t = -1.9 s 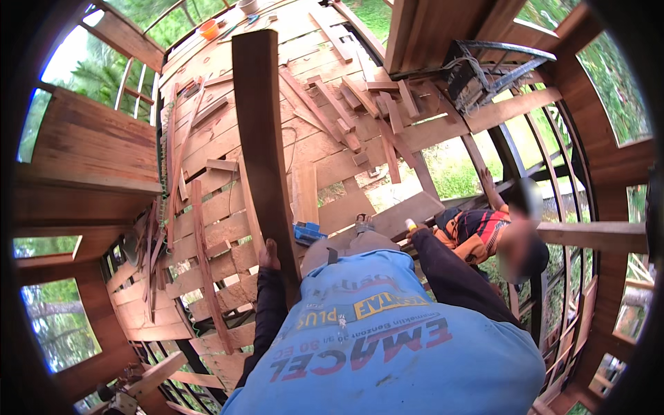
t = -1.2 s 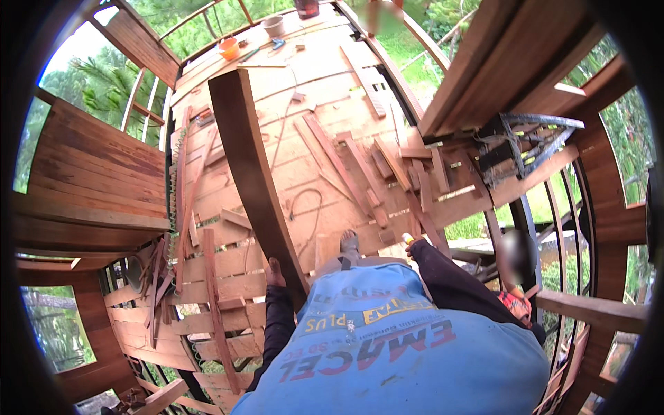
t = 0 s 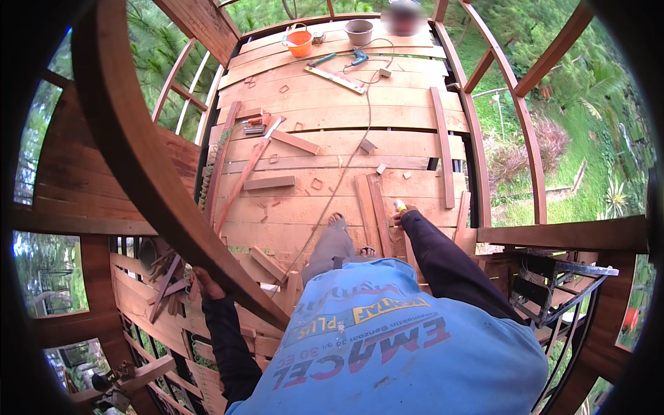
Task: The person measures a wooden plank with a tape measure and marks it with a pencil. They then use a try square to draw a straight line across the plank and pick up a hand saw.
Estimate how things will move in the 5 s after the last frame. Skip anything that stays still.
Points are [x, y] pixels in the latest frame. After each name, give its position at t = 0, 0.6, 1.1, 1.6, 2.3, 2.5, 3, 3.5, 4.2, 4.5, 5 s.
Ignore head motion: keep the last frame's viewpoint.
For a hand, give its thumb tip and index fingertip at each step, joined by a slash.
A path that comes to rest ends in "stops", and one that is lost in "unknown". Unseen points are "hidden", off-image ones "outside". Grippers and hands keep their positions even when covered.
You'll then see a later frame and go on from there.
long grooved wooden plank: [156, 202] [162, 113] [183, 75] [200, 59] [198, 46] [198, 53] [183, 57] [196, 29] [221, 2] [230, 15] [231, 101]
left hand: [191, 271]/[202, 249] [176, 141]/[190, 134] [177, 85]/[182, 82] [177, 65]/[186, 58] [208, 43]/[204, 58] [215, 45]/[211, 62] [242, 39]/[231, 51] [271, 17]/[258, 25] outside/[270, 2] [285, 4]/[276, 11] [299, 35]/[292, 47]
right hand: [396, 213]/[395, 210] [384, 169]/[383, 168] [392, 178]/[396, 175] [404, 117]/[404, 118] [383, 70]/[384, 72] [386, 68]/[387, 69] [326, 37]/[325, 39] [314, 57]/[301, 60] [324, 46]/[310, 50] [325, 45]/[309, 50] [327, 59]/[301, 68]

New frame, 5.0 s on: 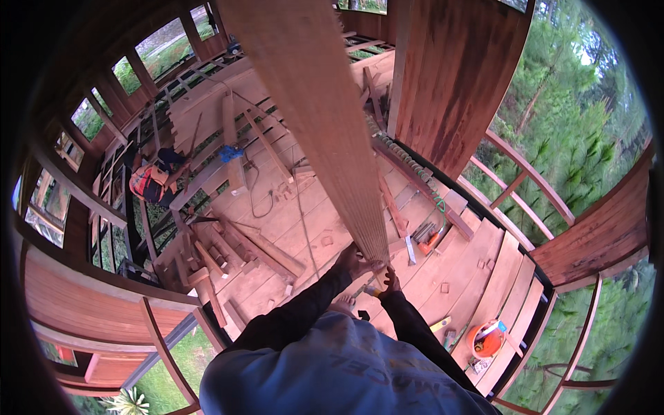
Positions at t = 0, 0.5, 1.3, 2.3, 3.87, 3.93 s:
long grooved wooden plank: [332, 145] [295, 200] [339, 255] [386, 291] [366, 274] [363, 272]
left hand: [378, 261]/[372, 245] [327, 225]/[317, 217] [322, 238]/[318, 232] [326, 251]/[319, 252] [378, 287]/[381, 278] [377, 287]/[382, 278]
right hand: [365, 291]/[389, 266] [380, 305]/[375, 303] [385, 301]/[377, 292] [375, 281]/[376, 286] [384, 297]/[383, 296] [400, 303]/[396, 301]

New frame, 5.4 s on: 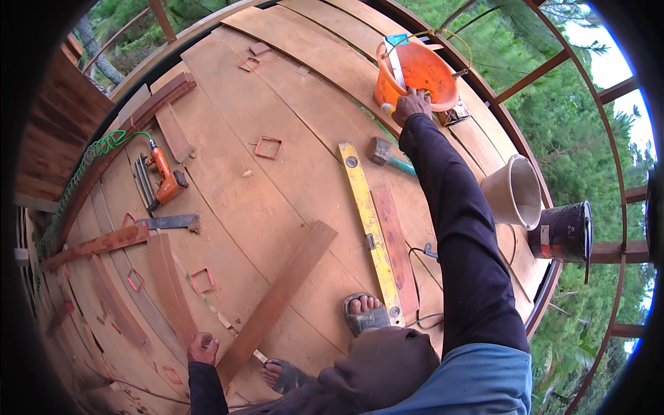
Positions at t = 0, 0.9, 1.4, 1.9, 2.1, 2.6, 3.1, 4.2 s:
orange bucket: [415, 79] [268, 169] [276, 168] stops
yellow and black tape measure: hidden [255, 162] [273, 165] [287, 168] [292, 168] [290, 151] [249, 257] [272, 310]
left hand: [214, 339]/[208, 336] [231, 328]/[225, 325] [236, 324]/[231, 321] [238, 328]/[233, 325] [240, 327]/[235, 325] [237, 323]/[235, 321] [245, 311]/[251, 302] [161, 327]/[168, 326]
right hand: [393, 111]/[400, 103] [295, 247]/[290, 238] [279, 140]/[278, 139] [272, 150]/[281, 144] [281, 156]/[286, 148] [282, 146]/[292, 135] [243, 230]/[242, 224] [293, 316]/[270, 292]

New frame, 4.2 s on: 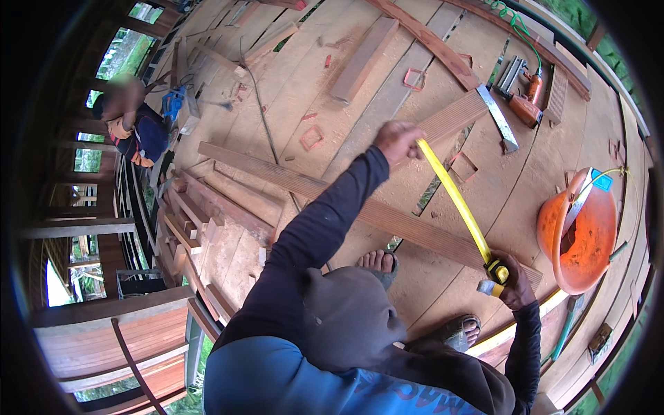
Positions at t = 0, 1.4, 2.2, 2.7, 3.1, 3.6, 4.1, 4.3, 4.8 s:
yellow and black tape measure: [497, 271] [486, 266] [503, 210] [514, 215] hidden hidden hidden hidden hidden
white power strip: hidden hidden hidden hidden hidden hidden [294, 357] [307, 361] [315, 342]
left hand: [422, 133]/[424, 140] [452, 215]/[447, 210] [380, 199]/[374, 201] [361, 273]/[356, 271] [388, 250]/[379, 248] [305, 328]/[305, 332] [245, 311]/[232, 315] [309, 353]/[289, 353] [322, 339]/[314, 343]
right hand: [482, 287]/[494, 256] [471, 275]/[486, 252] [500, 215]/[505, 187] [497, 198]/[490, 172] [498, 180]/[496, 166] [491, 167]/[494, 155] [484, 166]/[489, 156] [479, 172]/[485, 164] [418, 153]/[420, 150]

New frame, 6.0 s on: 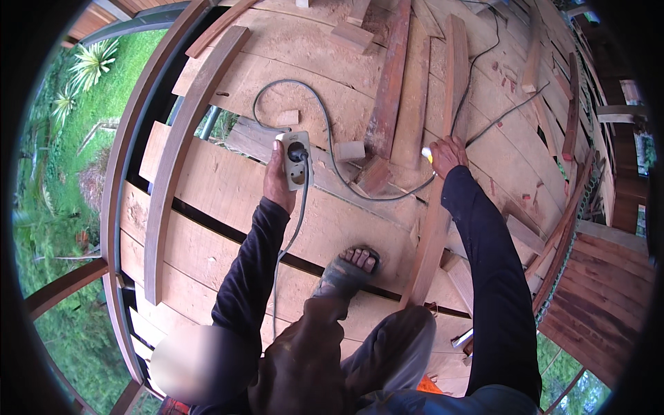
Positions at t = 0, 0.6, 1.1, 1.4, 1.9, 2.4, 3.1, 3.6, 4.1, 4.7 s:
white power strip: [296, 159] [336, 170] [333, 182] [316, 179] [326, 186] [323, 187] [333, 205] [318, 207] [327, 219] [249, 175]
black power cord with plug: [449, 143] [415, 166] [350, 198] [333, 202] [342, 204] [337, 205] [339, 223] [337, 231] [339, 237] [271, 180]
left hand: [273, 144]/[297, 142] [324, 152]/[336, 148] [312, 160]/[335, 156] [288, 157]/[318, 160] [295, 165]/[325, 160] [299, 171]/[318, 159] [326, 191]/[328, 178] [305, 200]/[315, 192] [322, 207]/[326, 199] [248, 166]/[237, 163]
right hand: [435, 152]/[436, 149] [379, 161]/[390, 155] [362, 187]/[372, 181] [352, 224]/[352, 201] [361, 224]/[354, 199] [356, 224]/[354, 209] [354, 234]/[349, 225] [340, 244]/[345, 233] [340, 249]/[343, 233] [408, 247]/[424, 228]

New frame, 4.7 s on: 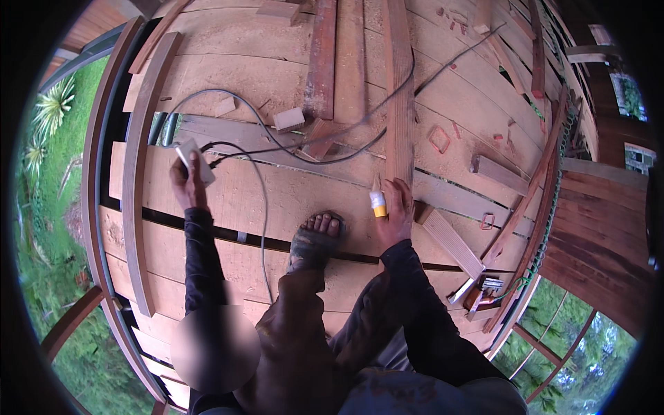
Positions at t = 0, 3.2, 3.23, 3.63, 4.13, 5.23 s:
yellow and black tape measure: hidden [386, 353] [387, 351] [389, 332] [384, 331] [396, 323]
white power strip: [195, 163] hidden hidden [229, 144] stops
black power cord with plug: [216, 163] [405, 112] [405, 112] [405, 112] [329, 48] [212, 16]
left hand: [196, 155]/[188, 156] [459, 201]/[453, 200] [453, 198]/[446, 198] [423, 186]/[414, 189] [331, 72]/[322, 56] outside
right hand: [374, 206]/[386, 183] [378, 349]/[390, 344] [378, 348]/[389, 343] [381, 336]/[393, 325] [374, 333]/[386, 323] [388, 324]/[397, 314]

